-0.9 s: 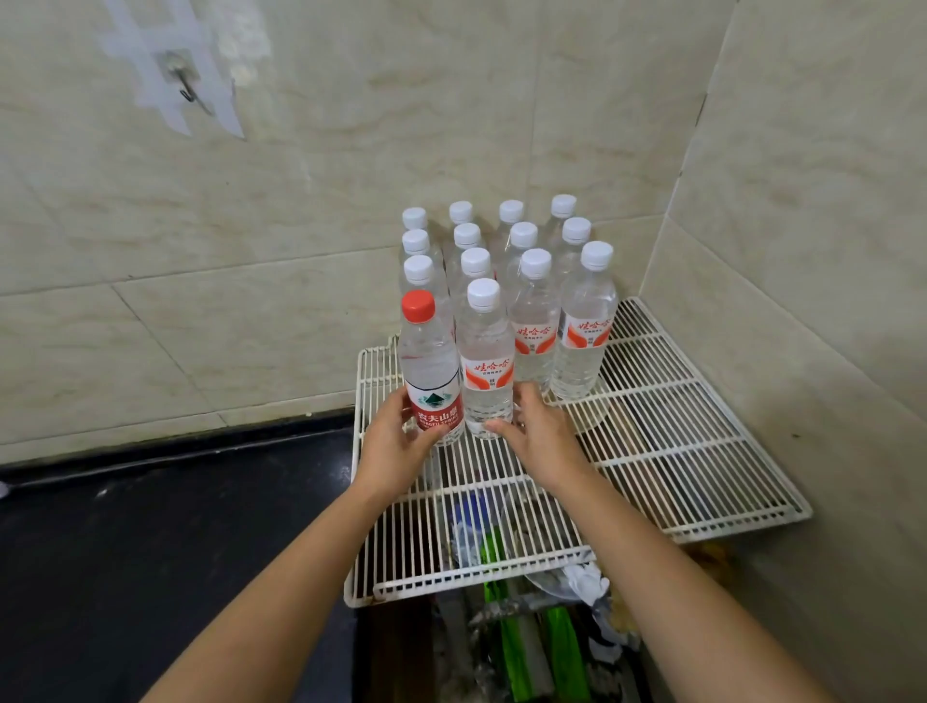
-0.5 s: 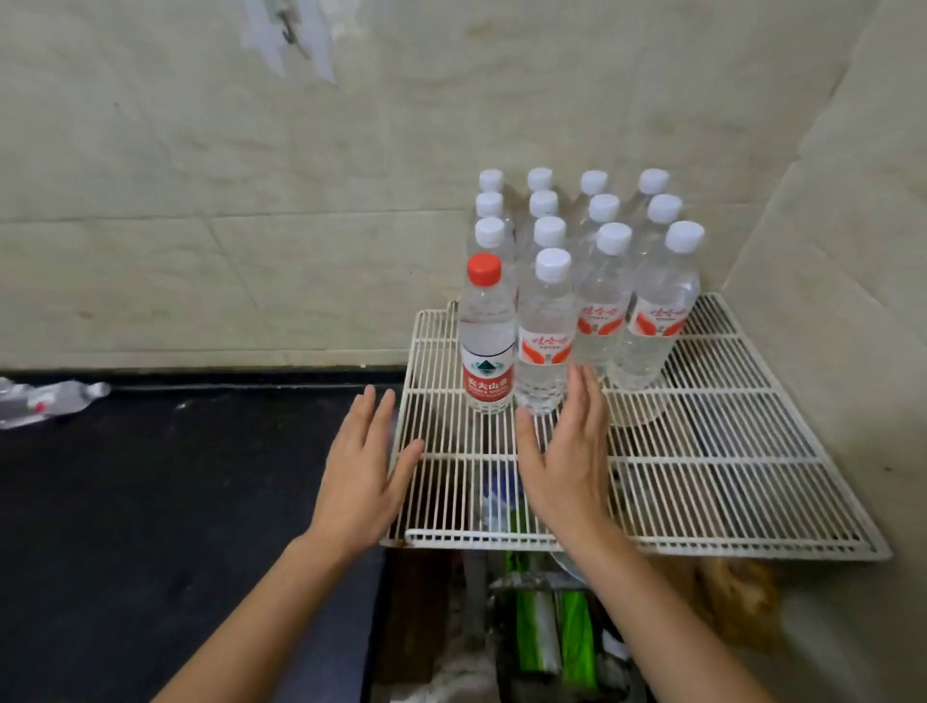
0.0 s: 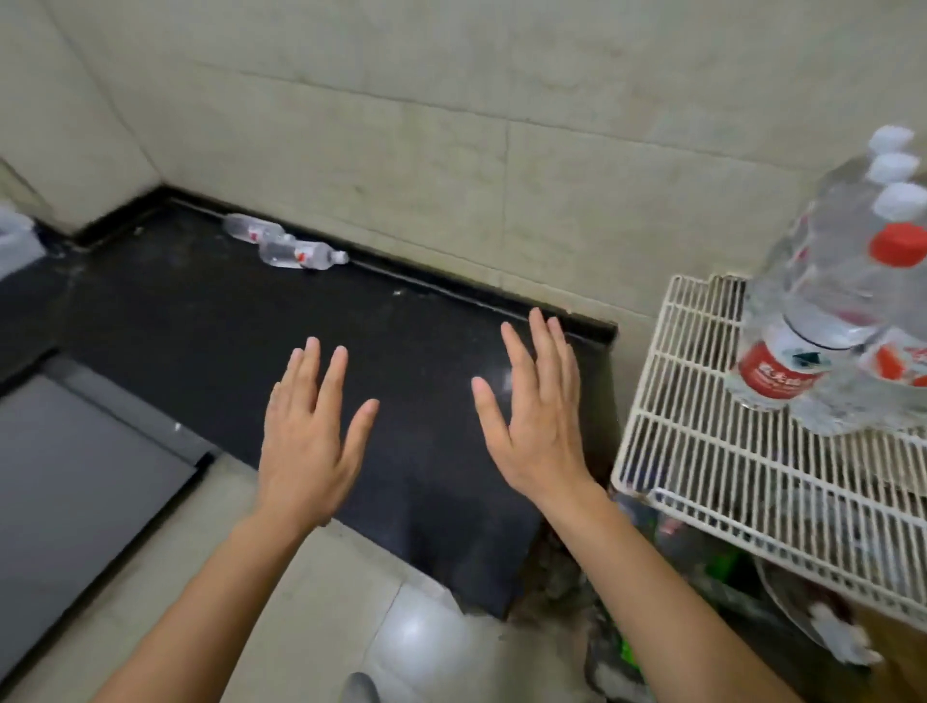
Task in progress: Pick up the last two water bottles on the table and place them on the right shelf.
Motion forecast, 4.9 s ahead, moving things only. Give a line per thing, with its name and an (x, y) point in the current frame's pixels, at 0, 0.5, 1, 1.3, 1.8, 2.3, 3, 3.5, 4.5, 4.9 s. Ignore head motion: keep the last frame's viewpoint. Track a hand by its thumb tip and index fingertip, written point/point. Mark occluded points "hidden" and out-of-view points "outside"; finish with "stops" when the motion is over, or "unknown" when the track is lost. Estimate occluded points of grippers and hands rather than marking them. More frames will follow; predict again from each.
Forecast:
clear water bottle with white cap and red-white label: (255, 230) (255, 230) (255, 230) (255, 230) (257, 225) (259, 232) (225, 286) (219, 307) (231, 312) (239, 311)
clear water bottle with white cap and red-white label: (300, 255) (300, 255) (300, 255) (300, 255) (300, 249) (308, 255) (265, 326) (255, 335) (300, 337) (282, 370)
left hand: (367, 403)/(337, 356) (97, 370)/(85, 332) (183, 295)/(181, 278) (204, 263)/(203, 240) (253, 249)/(261, 226) (260, 246)/(269, 228) (238, 276)/(232, 287) (229, 301)/(230, 305) (250, 307)/(250, 306) (252, 312)/(259, 304)
right hand: (481, 380)/(508, 325) (177, 349)/(203, 310) (253, 296)/(278, 272) (268, 269)/(302, 254) (281, 243)/(319, 249) (295, 238)/(330, 249) (236, 312)/(274, 324) (230, 318)/(276, 327) (275, 332)/(310, 335) (264, 356)/(295, 364)

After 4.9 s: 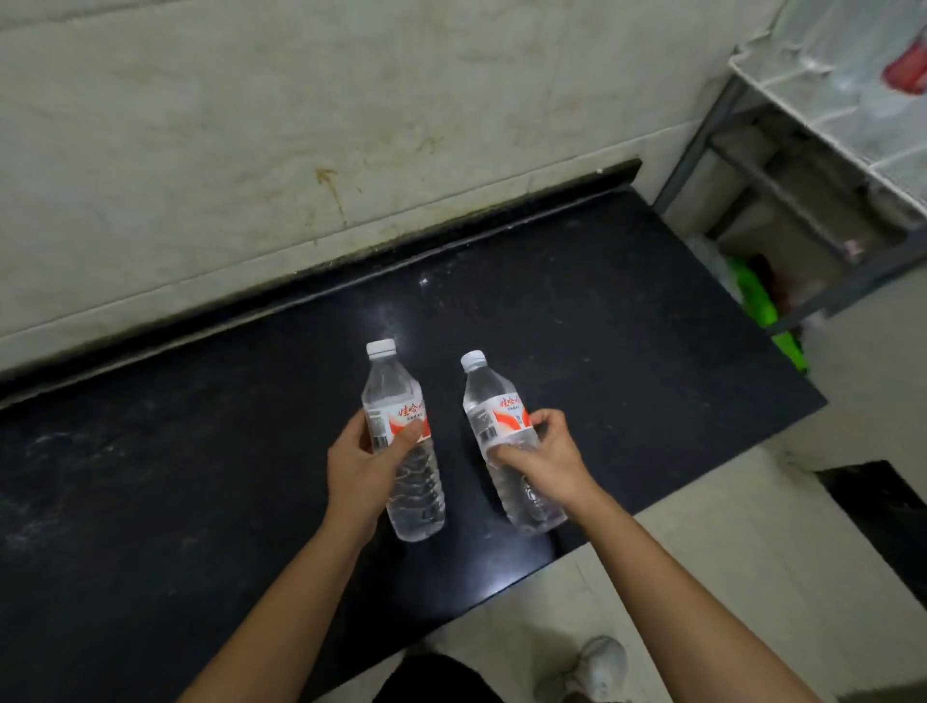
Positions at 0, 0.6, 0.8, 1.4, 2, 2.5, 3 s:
clear water bottle with white cap and red-white label: (403, 444) outside outside outside outside outside outside
clear water bottle with white cap and red-white label: (508, 445) outside outside outside outside outside outside
left hand: (418, 428)/(404, 414) outside outside outside outside outside outside
right hand: (491, 452)/(525, 422) outside outside outside outside outside outside

